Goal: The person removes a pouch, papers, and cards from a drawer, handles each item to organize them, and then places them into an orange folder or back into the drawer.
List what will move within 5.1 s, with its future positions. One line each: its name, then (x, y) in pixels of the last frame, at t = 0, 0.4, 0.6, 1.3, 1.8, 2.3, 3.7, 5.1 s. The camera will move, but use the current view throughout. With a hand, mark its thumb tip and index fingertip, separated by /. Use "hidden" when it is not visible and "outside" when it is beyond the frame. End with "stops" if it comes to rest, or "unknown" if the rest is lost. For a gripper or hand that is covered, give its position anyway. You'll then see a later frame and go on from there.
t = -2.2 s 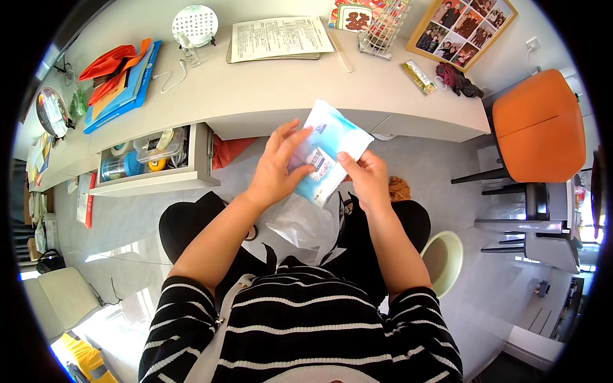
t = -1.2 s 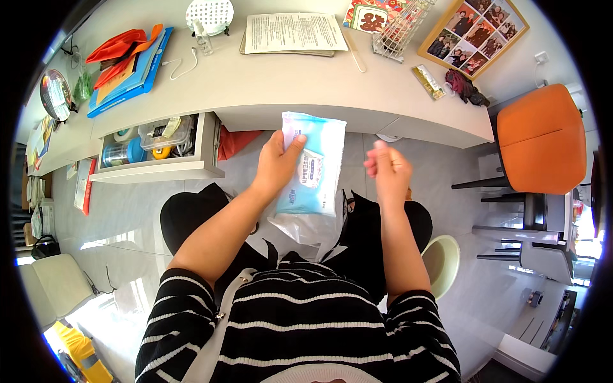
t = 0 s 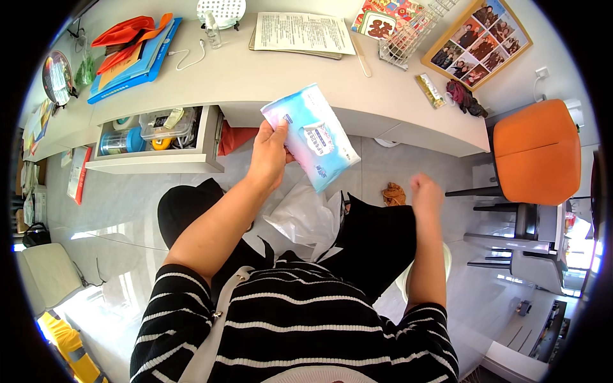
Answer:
blue and pink wet wipes pack: (312, 137) (330, 163) (320, 161) (341, 152) (349, 129) (327, 36) (307, 27) (307, 27)
left hand: (284, 120)/(291, 116) (313, 139)/(318, 137) (322, 148)/(317, 136) (331, 163)/(328, 158) (303, 129)/(305, 135) (301, 123)/(303, 132) (307, 146)/(304, 148) (337, 234)/(322, 211)
right hand: (414, 179)/(418, 173) (329, 157)/(343, 137) (330, 144)/(331, 142) (370, 140)/(357, 151) (353, 131)/(347, 127) (318, 41)/(320, 39) (413, 103)/(415, 95) (367, 146)/(369, 133)

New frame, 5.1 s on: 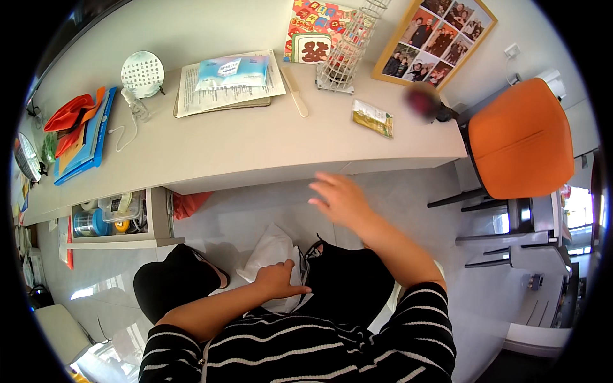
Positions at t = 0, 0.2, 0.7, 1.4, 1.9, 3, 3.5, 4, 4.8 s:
white mesh pouch with black zipper: (274, 260) (277, 263) (279, 248) (217, 246) (226, 262) (211, 284) (224, 276) (206, 274) (206, 274)
folded orange bag with dark card sleeves: (73, 120) (73, 120) (73, 120) (73, 120) (73, 120) (73, 120) (73, 120) (73, 120) (51, 135)
left hand: (304, 288)/(287, 266) (301, 284)/(288, 271) (263, 247)/(261, 241) (181, 248)/(178, 242) (195, 258)/(198, 253) (174, 290)/(173, 279) (152, 266)/(154, 262) (98, 194)/(105, 192) (63, 182)/(75, 176)
right hand: (316, 198)/(316, 182) (310, 224)/(310, 205) (279, 267)/(274, 240) (220, 252)/(234, 239) (231, 274)/(235, 261) (251, 285)/(255, 279) (242, 281)/(252, 284) (108, 188)/(115, 182) (59, 112)/(63, 107)

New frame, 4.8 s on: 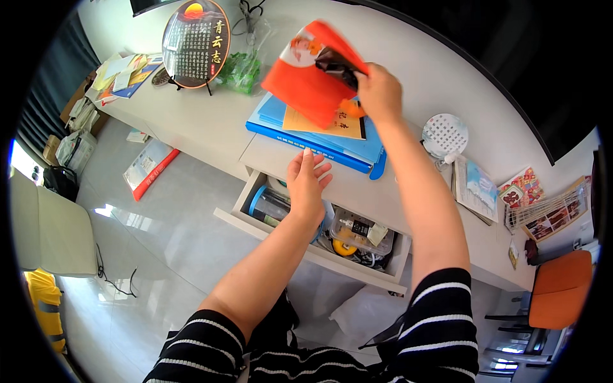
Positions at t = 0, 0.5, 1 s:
folded orange bag with dark card sleeves: (314, 75) (384, 151) (426, 272)
left hand: (307, 150)/(309, 152) (335, 167)/(315, 152) (405, 292)/(406, 257)
right hand: (359, 71)/(363, 72) (441, 203)/(438, 187) (424, 294)/(431, 274)

